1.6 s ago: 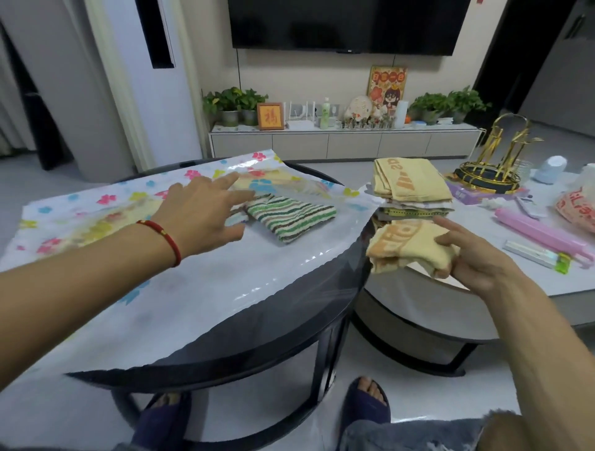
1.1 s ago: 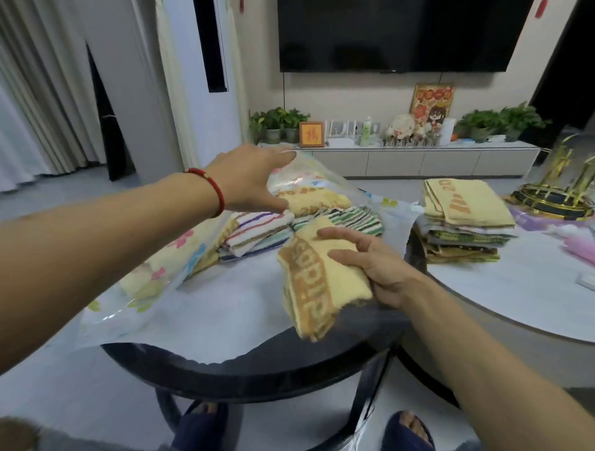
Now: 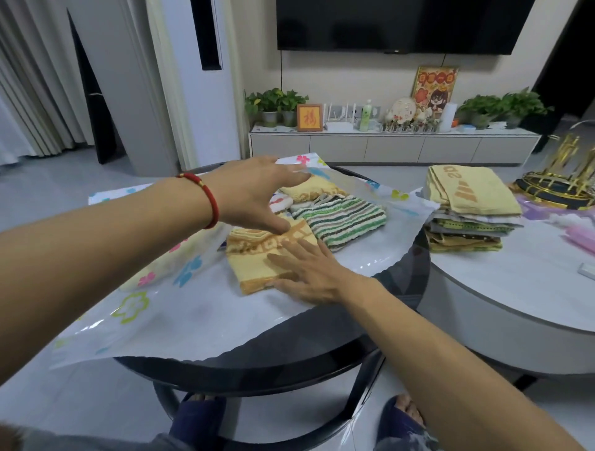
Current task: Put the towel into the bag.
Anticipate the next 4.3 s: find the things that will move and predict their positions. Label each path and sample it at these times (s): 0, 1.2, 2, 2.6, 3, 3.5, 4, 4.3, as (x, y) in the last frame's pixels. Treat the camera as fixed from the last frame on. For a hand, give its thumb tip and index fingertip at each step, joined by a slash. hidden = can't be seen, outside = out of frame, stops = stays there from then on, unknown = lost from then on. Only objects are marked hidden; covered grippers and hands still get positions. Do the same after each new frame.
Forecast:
clear floral plastic bag: (200, 251) (274, 196) (223, 198) (214, 191) (218, 202) (226, 210) (241, 211) (277, 200)
yellow towel with orange lettering: (472, 191) (461, 192) (363, 296) (195, 263) (190, 269) (192, 286) stops
white towel with red and blue stripes: (479, 219) (479, 219) (479, 219) (479, 219) (479, 219) (479, 219) (471, 196) (465, 196)
left hand: (291, 225)/(308, 171) (343, 223)/(348, 189) (201, 258)/(213, 217) (155, 259)/(180, 162) (160, 274)/(198, 182) (211, 275)/(238, 206) (325, 263)/(338, 234) (339, 248)/(354, 216)
right hand: (276, 280)/(269, 254) (475, 197)/(481, 175) (395, 270)/(349, 235) (175, 303)/(174, 274) (167, 299)/(162, 271) (271, 292)/(257, 282) (469, 222)/(468, 218) (489, 199)/(484, 198)

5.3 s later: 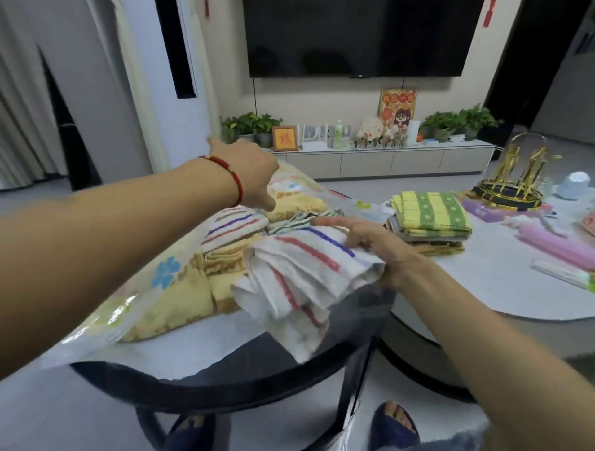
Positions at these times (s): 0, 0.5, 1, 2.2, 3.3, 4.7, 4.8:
clear floral plastic bag: (200, 242) (204, 239) (242, 243) (189, 242) (227, 230) (223, 229) (217, 230)
white towel with red and blue stripes: (305, 277) (308, 228) (322, 231) stops
green and yellow checked towel: (430, 213) (430, 213) (427, 210) (322, 312) (265, 256) stops
grey towel: (418, 235) (418, 235) (418, 235) (418, 235) (426, 215) (446, 244) (444, 262)
left hand: (275, 205)/(267, 175) (284, 215)/(279, 186) (329, 231)/(336, 200) (236, 219)/(242, 174) (333, 237)/(341, 214) (269, 263)/(276, 231) (246, 264)/(253, 230)
right hand: (346, 249)/(314, 227) (335, 243)/(329, 242) (446, 224)/(449, 217) (336, 257)/(314, 252) (441, 233)/(445, 224) (472, 227)/(462, 223) (480, 220)/(459, 230)

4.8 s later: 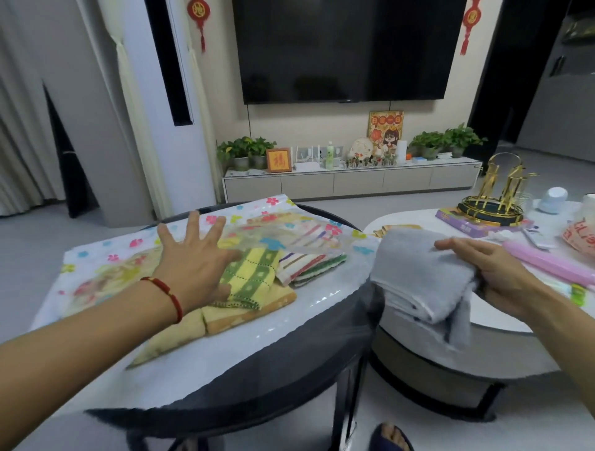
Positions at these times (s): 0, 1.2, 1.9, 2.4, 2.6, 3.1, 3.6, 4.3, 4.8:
clear floral plastic bag: (205, 256) (198, 259) (252, 245) (220, 247) (199, 265) (175, 254) (199, 258) (239, 249) (224, 253)
grey towel: (426, 279) (125, 277) stops
tan towel with brown trim: (398, 229) (398, 229) (401, 244) (425, 258) (423, 277) (250, 252) (270, 246) stops
green and yellow checked towel: hidden hidden hidden (387, 240) (387, 240) (387, 240) (387, 240) (409, 252) (427, 281)
left hand: (233, 288)/(240, 254) (244, 276)/(248, 238) (313, 265)/(314, 242) (281, 263)/(275, 246) (249, 252)/(252, 223) (229, 220)/(224, 186) (271, 260)/(271, 230) (319, 265)/(326, 240) (301, 267)/(308, 245)
right hand: (450, 240)/(435, 249) (346, 280)/(342, 291) (421, 250)/(430, 247) (445, 242)/(435, 235) (447, 248)/(427, 240) (289, 244)/(278, 230) (376, 277)/(373, 281) (407, 271)/(407, 270) (445, 295)/(452, 287)

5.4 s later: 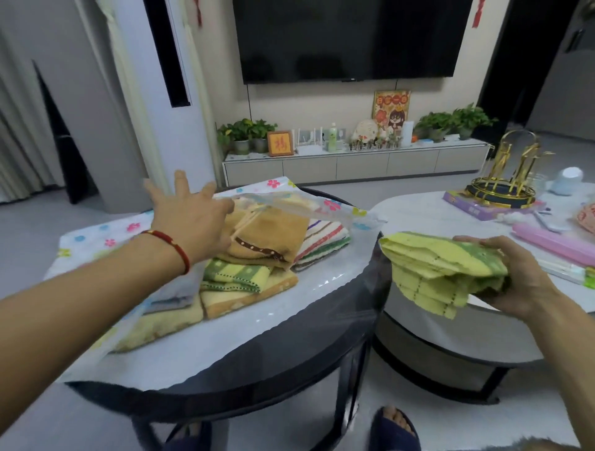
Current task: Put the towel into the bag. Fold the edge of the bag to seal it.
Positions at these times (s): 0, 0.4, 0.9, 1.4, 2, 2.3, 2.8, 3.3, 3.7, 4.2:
clear floral plastic bag: (205, 251) (167, 238) (190, 255) (198, 265) (190, 262) (189, 254) (178, 257) (201, 261) (212, 260) (222, 259)
green and yellow checked towel: (442, 270) (238, 294) (207, 236) stops
left hand: (232, 232)/(230, 213) (207, 204)/(198, 162) (246, 283)/(251, 234) (257, 326)/(255, 272) (220, 298)/(220, 246) (205, 304)/(206, 261) (233, 320)/(249, 285) (292, 321)/(291, 291) (392, 290)/(382, 270) (394, 287)/(389, 282)
right hand: (476, 244)/(452, 239) (266, 262)/(239, 252) (310, 258)/(319, 265) (330, 262)/(310, 239) (231, 298)/(216, 270) (236, 280)/(245, 264) (294, 301)/(293, 286) (371, 252)/(370, 252) (383, 278)/(383, 282) (398, 283)/(384, 288)

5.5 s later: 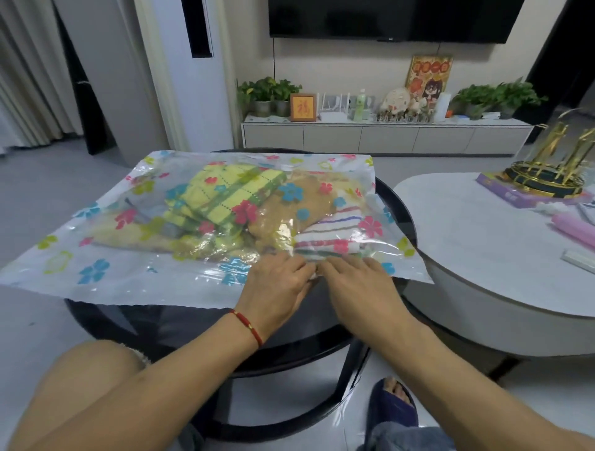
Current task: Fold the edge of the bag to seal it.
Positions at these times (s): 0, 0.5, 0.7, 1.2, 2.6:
clear floral plastic bag: (232, 223) (234, 225) (221, 226) (228, 228) (229, 236)
left hand: (315, 275)/(311, 268) (219, 287)/(223, 275) (214, 295)/(214, 286) (134, 302)/(136, 291) (29, 335)/(52, 302)
right hand: (336, 285)/(323, 270) (391, 302)/(363, 277) (283, 299)/(271, 270) (300, 307)/(269, 287) (162, 320)/(157, 296)

